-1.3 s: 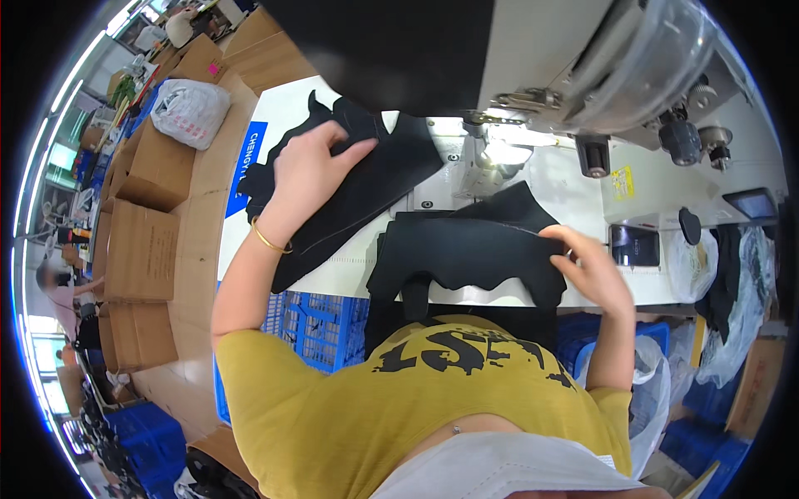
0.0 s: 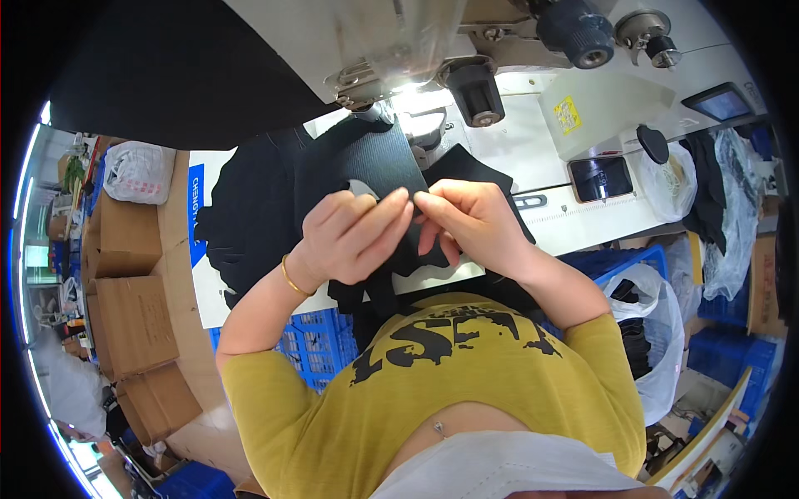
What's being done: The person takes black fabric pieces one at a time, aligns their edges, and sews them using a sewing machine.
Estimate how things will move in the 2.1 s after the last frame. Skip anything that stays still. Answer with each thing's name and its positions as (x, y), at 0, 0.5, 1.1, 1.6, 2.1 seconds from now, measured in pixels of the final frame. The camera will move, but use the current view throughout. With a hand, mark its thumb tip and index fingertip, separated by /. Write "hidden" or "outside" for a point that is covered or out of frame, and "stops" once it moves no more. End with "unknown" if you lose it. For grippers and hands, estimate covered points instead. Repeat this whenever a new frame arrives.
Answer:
black fabric piece: (356, 168) (314, 147) (300, 141) (394, 217) (379, 209)
left hand: (388, 215)/(399, 201) (364, 158)/(379, 142) (325, 136)/(313, 120) (349, 164)/(345, 133) (382, 127)/(381, 127)
right hand: (422, 197)/(424, 225) (399, 158)/(395, 181) (397, 209)/(397, 209) (407, 241)/(405, 228) (398, 190)/(388, 191)

